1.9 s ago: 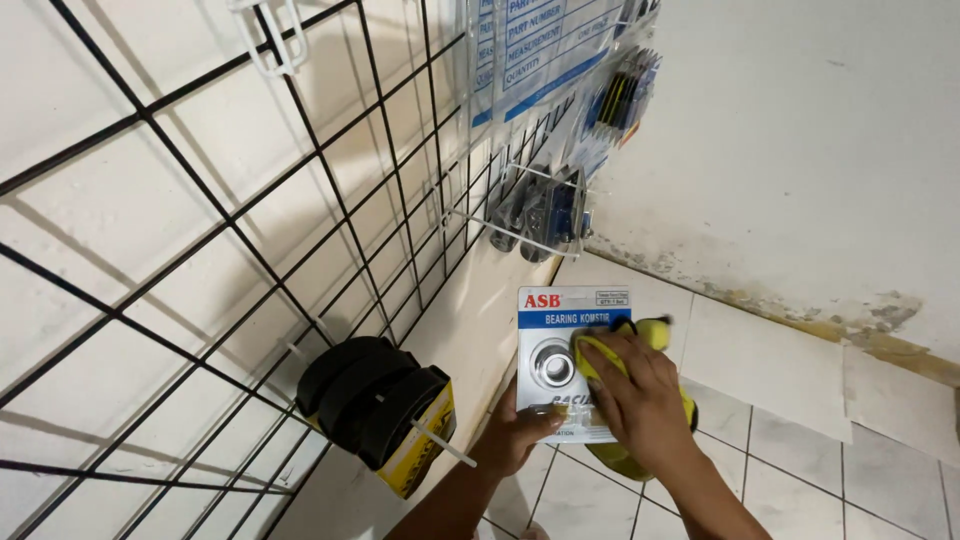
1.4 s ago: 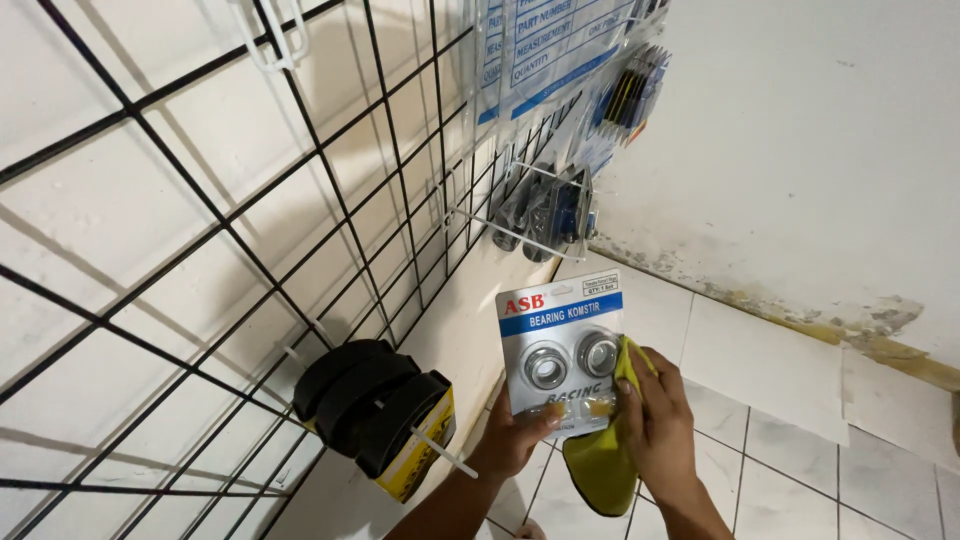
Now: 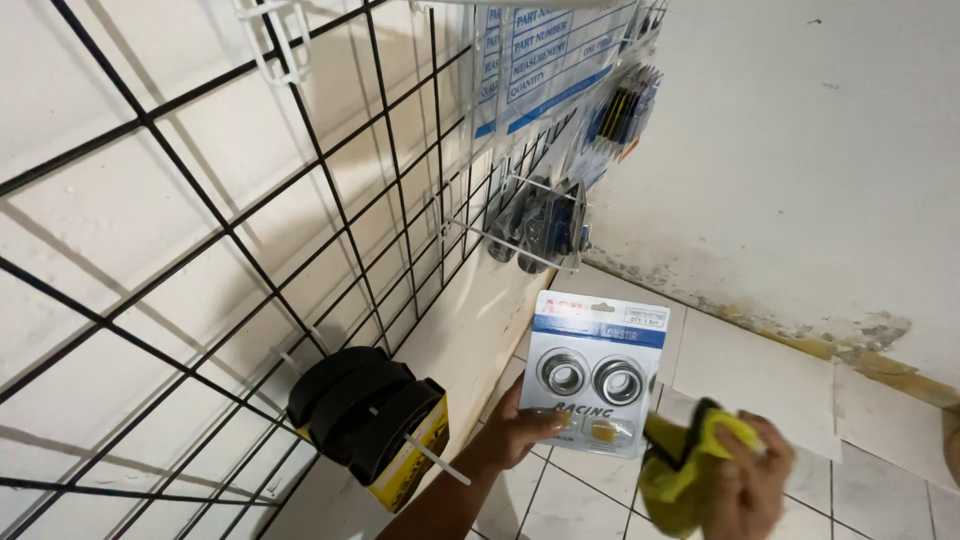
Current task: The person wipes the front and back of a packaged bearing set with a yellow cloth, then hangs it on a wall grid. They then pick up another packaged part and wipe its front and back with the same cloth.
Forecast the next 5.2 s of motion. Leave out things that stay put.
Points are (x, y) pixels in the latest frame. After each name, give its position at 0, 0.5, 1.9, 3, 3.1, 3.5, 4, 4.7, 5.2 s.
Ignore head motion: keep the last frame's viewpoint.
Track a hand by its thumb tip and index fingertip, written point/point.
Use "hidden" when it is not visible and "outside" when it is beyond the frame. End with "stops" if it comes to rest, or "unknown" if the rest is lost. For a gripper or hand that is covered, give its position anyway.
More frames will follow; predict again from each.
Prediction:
ASB bearing set blister pack: (591, 374) (601, 336) (612, 373) (595, 388) (595, 386) (579, 367) (563, 343) (577, 358) (563, 350)
yellow cloth with black trim: (687, 468) (662, 368) (614, 359) (658, 367) (650, 389) (642, 406) (619, 439) (634, 423) (662, 465)
left hand: (552, 432)/(567, 384) (574, 445)/(579, 401) (565, 449)/(572, 402) (562, 453)/(579, 390) (560, 451)/(577, 389) (545, 432)/(556, 383) (541, 407)/(542, 354) (548, 420)/(554, 356) (534, 413)/(533, 356)
right hand: (726, 462)/(711, 438) (555, 408)/(562, 350) (575, 439)/(553, 416) (634, 353)/(616, 332) (642, 355)/(627, 331) (644, 380)/(625, 348) (633, 396)/(628, 367) (647, 381)/(645, 355) (701, 419)/(695, 399)

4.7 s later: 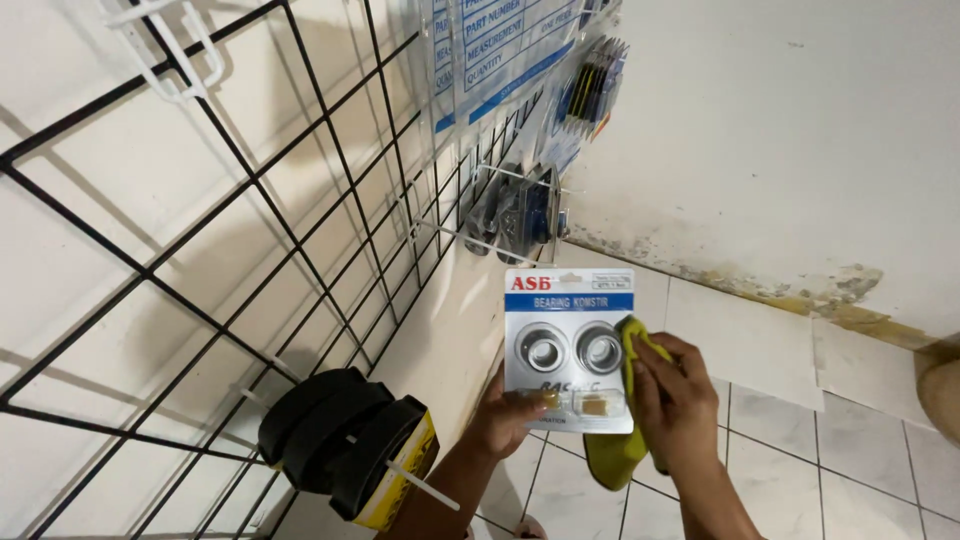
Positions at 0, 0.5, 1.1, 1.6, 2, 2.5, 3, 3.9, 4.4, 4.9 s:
ASB bearing set blister pack: (569, 349) (554, 342) (597, 338) (580, 356) (576, 348) (574, 349) (576, 354) (575, 349) (570, 333) (561, 321)
yellow cloth with black trim: (627, 413) (656, 452) (593, 448) (617, 436) (598, 452) (606, 441) (622, 428) (606, 440) (593, 443) (590, 455)
left hand: (541, 413)/(545, 348) (527, 406)/(525, 349) (546, 431)/(542, 365) (557, 426)/(548, 395) (558, 420)/(548, 395) (557, 423)/(545, 388) (553, 426)/(547, 382) (545, 422)/(545, 392) (546, 408)/(540, 374) (552, 407)/(548, 363)
right hand: (638, 369)/(636, 344) (693, 404)/(688, 384) (636, 386)/(625, 367) (650, 376)/(645, 354) (621, 395)/(614, 377) (633, 380)/(628, 358) (652, 366)/(650, 344) (634, 378)/(626, 361) (610, 387)/(606, 364) (604, 408)/(600, 384)

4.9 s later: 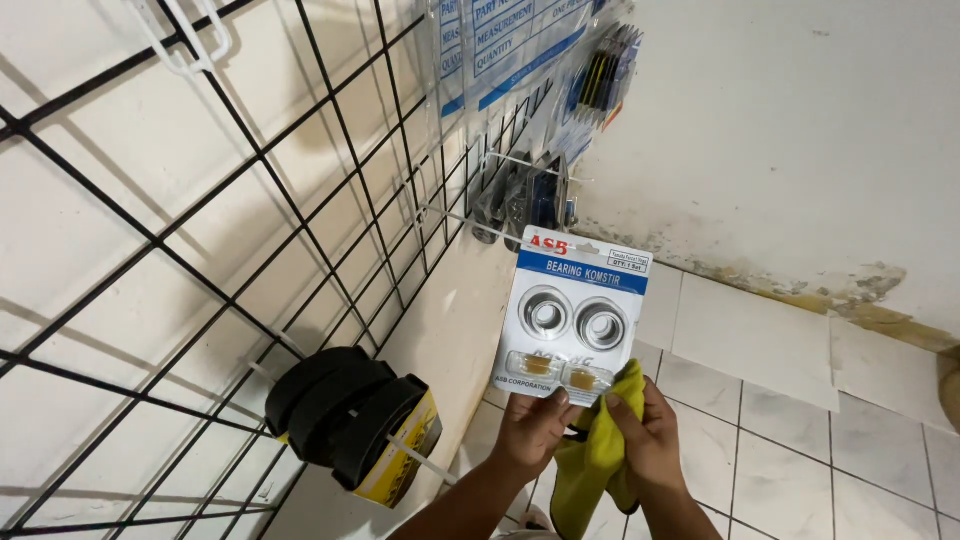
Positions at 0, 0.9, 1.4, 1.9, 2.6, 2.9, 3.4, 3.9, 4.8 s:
ASB bearing set blister pack: (573, 315) (586, 322) (576, 316) (578, 321) (597, 331) (580, 324) (581, 320) (585, 319) (600, 324)
yellow cloth with black trim: (600, 450) (618, 424) (617, 414) (622, 410) (624, 432) (617, 428) (616, 424) (614, 424) (644, 427)
left hand: (562, 400)/(559, 357) (575, 406)/(576, 375) (563, 399)/(560, 360) (566, 408)/(564, 369) (583, 420)/(589, 388) (567, 410)/(567, 375) (569, 406)/(568, 369) stops
right hand: (616, 403)/(612, 379) (605, 419)/(603, 376) (616, 419)/(611, 380) (617, 425)/(608, 394) (606, 432)/(602, 392) (609, 426)/(609, 382) (611, 428)/(608, 384) (603, 426)/(603, 382) (635, 423)/(621, 396)

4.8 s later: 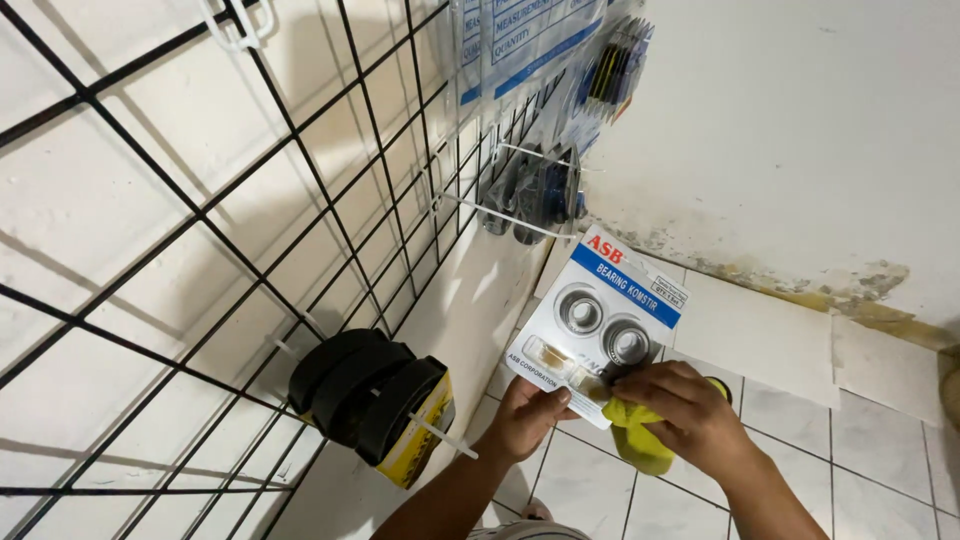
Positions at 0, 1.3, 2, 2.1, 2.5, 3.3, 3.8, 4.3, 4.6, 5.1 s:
ASB bearing set blister pack: (598, 322) (582, 311) (563, 309) (566, 310) (577, 320) (588, 325) (589, 324) (595, 325) stops
yellow cloth with black trim: (642, 424) (617, 426) (599, 420) (600, 416) (614, 409) (622, 434) (622, 437) (620, 426) (602, 419) (599, 415)
left hand: (562, 400)/(570, 368) (560, 392)/(560, 357) (568, 394)/(570, 376) (571, 395)/(575, 369) (575, 407)/(580, 376) (584, 403)/(592, 380) (586, 404)/(589, 378) (589, 409)/(599, 387) (590, 417)/(598, 399) (581, 424)/(590, 388)
right hand: (633, 421)/(620, 393) (618, 425)/(627, 391) (613, 416)/(618, 395) (615, 411)/(619, 381) (598, 414)/(582, 391) (614, 405)/(597, 383) (603, 416)/(590, 392) (625, 385)/(615, 363) (594, 411)/(588, 387) (578, 407)/(578, 378)

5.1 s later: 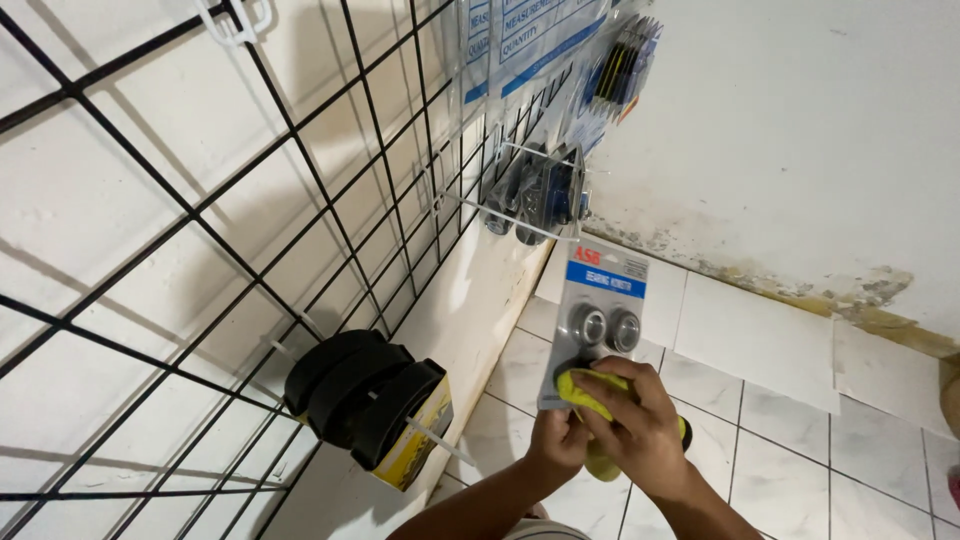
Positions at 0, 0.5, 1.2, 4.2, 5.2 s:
left hand: (580, 424)/(590, 388) (589, 428)/(587, 428) (587, 421)/(592, 416) unknown
right hand: (579, 407)/(580, 379) (580, 415)/(589, 384) (576, 418)/(589, 379) (572, 405)/(577, 374) (593, 393)/(609, 378)

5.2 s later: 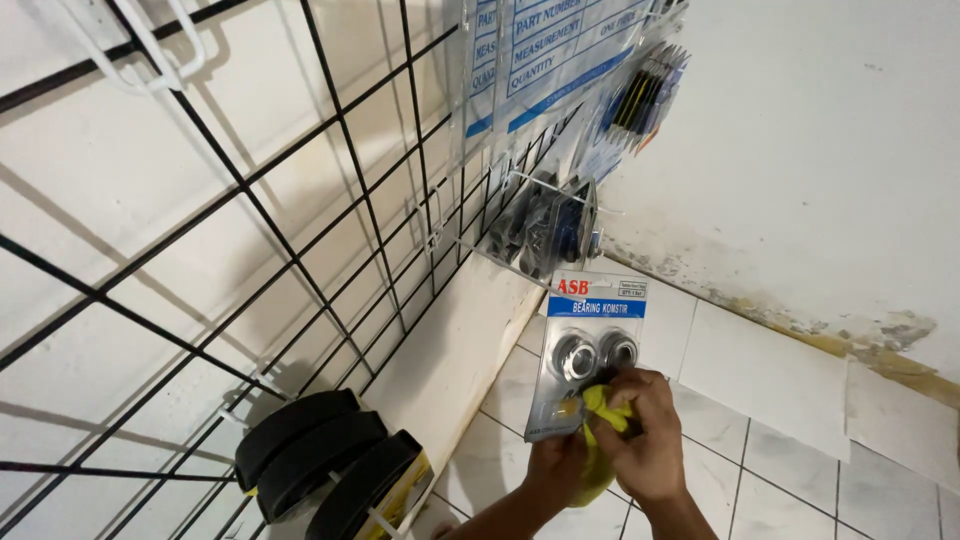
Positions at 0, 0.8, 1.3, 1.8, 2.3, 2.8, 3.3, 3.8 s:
ASB bearing set blister pack: (590, 354) (583, 347) (590, 342) (588, 342) (597, 341) (617, 356) (650, 359) (638, 363)
yellow cloth with black trim: (600, 435) (599, 435) (606, 436) (598, 443) (609, 452) (644, 471) (667, 479) (658, 506)
left hand: (581, 439)/(590, 425) (587, 422)/(598, 410) (596, 434)/(600, 413) (577, 426)/(584, 398) (578, 428)/(586, 406) (599, 441)/(603, 410) (633, 446)/(633, 409) (624, 456)/(638, 439)
right hand: (593, 421)/(610, 406) (591, 416)/(599, 387) (601, 416)/(606, 386) (602, 409)/(611, 387) (598, 434)/(612, 394) (643, 453)/(653, 419) (683, 457)/(704, 424) (705, 452)/(696, 426)

